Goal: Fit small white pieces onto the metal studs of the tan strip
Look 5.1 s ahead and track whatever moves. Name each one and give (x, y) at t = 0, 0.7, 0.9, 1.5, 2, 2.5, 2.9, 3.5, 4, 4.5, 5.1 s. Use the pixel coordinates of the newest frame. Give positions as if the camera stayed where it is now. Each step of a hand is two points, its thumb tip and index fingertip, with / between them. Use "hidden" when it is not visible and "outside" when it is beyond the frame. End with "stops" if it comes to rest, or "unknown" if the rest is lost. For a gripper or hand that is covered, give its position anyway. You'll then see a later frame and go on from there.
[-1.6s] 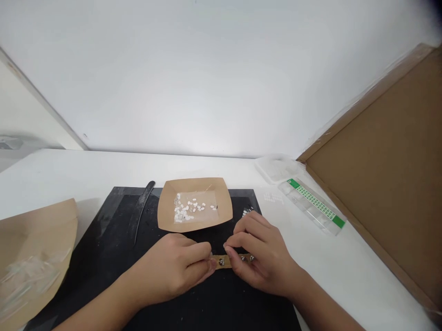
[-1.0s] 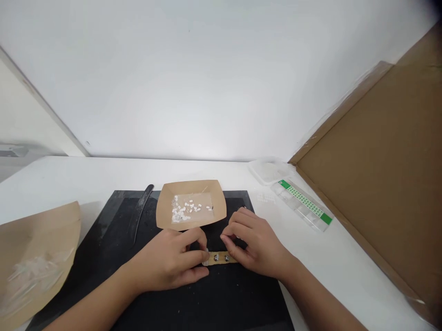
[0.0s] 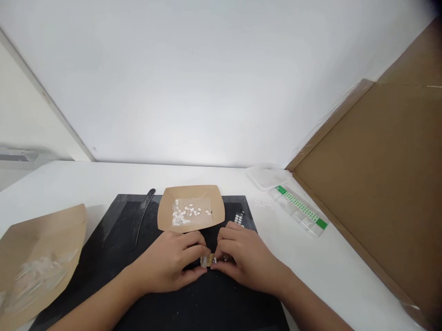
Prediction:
metal stud: (214, 260) (217, 251) (221, 252) (212, 267) (212, 261) hidden hidden hidden (214, 263) (213, 262) (215, 256)
left hand: (203, 265)/(208, 259) (203, 270)/(210, 251) (201, 268)/(211, 256) (211, 269)/(216, 266) (209, 261)/(212, 261) (209, 277)/(204, 282) (209, 274)/(209, 275) (209, 266)/(218, 268) (207, 260)/(213, 266) (207, 259)/(210, 261) (208, 247)/(207, 252)
right hand: (214, 265)/(219, 262) (216, 254)/(218, 254) (216, 254)/(219, 252) (213, 263)/(214, 268) (210, 266)/(213, 264) (212, 270)/(211, 271) (218, 266)/(215, 270) (223, 256)/(217, 264) (226, 257)/(220, 267) (224, 259)/(219, 268) (226, 254)/(221, 264)

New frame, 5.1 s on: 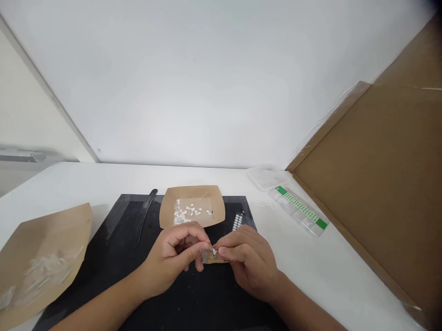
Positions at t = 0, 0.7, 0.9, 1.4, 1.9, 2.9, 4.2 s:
metal stud: (215, 252) (224, 240) (227, 234) (227, 227) (222, 231) (217, 262) (218, 253)
left hand: (209, 244)/(208, 249) (201, 233)/(201, 240) (200, 237)/(200, 241) (204, 240)/(201, 238) (180, 207)/(182, 203) (183, 205)/(176, 208) (208, 274)/(210, 249)
right hand: (226, 250)/(221, 259) (229, 238)/(225, 240) (230, 235)/(228, 235) (230, 230)/(225, 223) (225, 235)/(218, 226) (210, 284)/(217, 251) (217, 257)/(215, 244)

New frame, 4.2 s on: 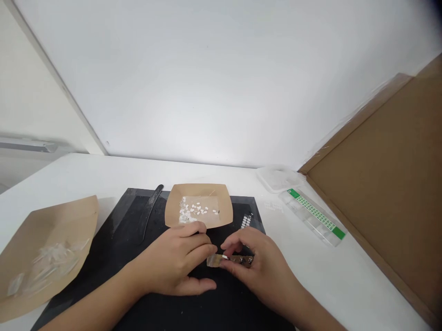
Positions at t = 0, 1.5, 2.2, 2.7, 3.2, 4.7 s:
left hand: (214, 280)/(216, 253) (213, 262)/(214, 254) stops
right hand: (223, 261)/(222, 248) (224, 262)/(219, 255) (226, 257)/(221, 261) (224, 259)/(221, 262) (228, 259)/(219, 249) (227, 256)/(224, 253)

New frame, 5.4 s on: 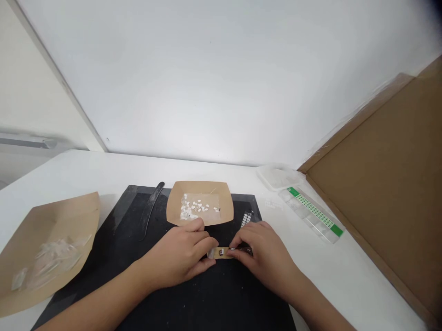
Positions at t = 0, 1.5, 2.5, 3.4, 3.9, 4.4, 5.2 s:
metal stud: (231, 250) (225, 256) (225, 253) (225, 256) (225, 253) (226, 249) (225, 245)
left hand: (214, 257)/(214, 249) (222, 257)/(226, 254) (220, 258)/(228, 256) (219, 267)/(226, 269) (217, 256)/(224, 256) (217, 255)/(221, 261) (214, 247)/(222, 240)
right hand: (229, 252)/(233, 252) (231, 262)/(231, 263) (228, 263)/(234, 262) (231, 264)/(232, 263) (231, 250)/(231, 258) (232, 246)/(231, 253) (230, 249)/(229, 251)

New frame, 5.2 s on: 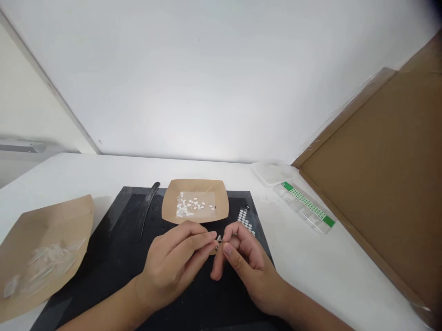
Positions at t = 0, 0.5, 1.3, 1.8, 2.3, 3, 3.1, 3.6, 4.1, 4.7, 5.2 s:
metal stud: (220, 240) (229, 229) (232, 227) (232, 228) (228, 242) (229, 248) (229, 248) (228, 247) (228, 247) (228, 247) hidden
metal stud: hidden hidden (237, 246) (237, 246) (237, 246) (237, 246) (237, 246) (237, 246) (237, 245) (242, 242) (226, 257)
left hand: (209, 242)/(216, 235) (201, 223)/(200, 227) (180, 197)/(185, 196) (211, 250)/(215, 240) (213, 259)/(218, 239) (212, 253)/(215, 239) (212, 252)/(215, 239) (212, 251)/(215, 238) (213, 252)/(214, 239) (213, 253)/(225, 226) (222, 262)/(229, 254)
right hand: (224, 243)/(224, 245) (233, 231)/(227, 231) (231, 225)/(229, 227) (230, 226)/(229, 227) (229, 242)/(226, 245) (231, 249)/(231, 250) (231, 250)/(232, 250) (231, 253)/(231, 245) (237, 246)/(239, 247) (238, 242)/(234, 241) (223, 256)/(222, 263)

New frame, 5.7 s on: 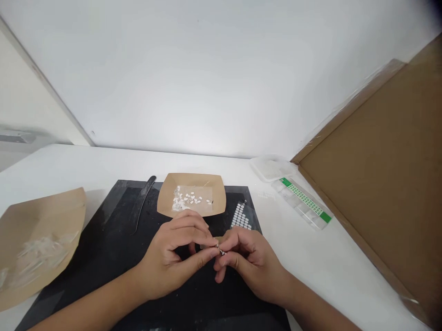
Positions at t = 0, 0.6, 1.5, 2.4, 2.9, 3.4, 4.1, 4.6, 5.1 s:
metal stud: (222, 251) (221, 260) (217, 256) (217, 256) (217, 254) (221, 256) (221, 254) (222, 261) (223, 266)
left hand: (216, 249)/(221, 248) (214, 260)/(204, 272) (211, 255)/(208, 261) (212, 247)/(209, 262) (208, 245)/(207, 259) (200, 230)/(205, 242) (218, 265)/(224, 246) (216, 264)/(227, 261) (213, 266)/(221, 265)
right hand: (218, 257)/(223, 257) (218, 261)/(221, 265) (215, 256)/(219, 260) (220, 250)/(217, 262) (221, 251)/(223, 272) (224, 248)/(227, 271) (224, 247)/(224, 268) (226, 251)/(224, 274) (227, 250)/(228, 276)

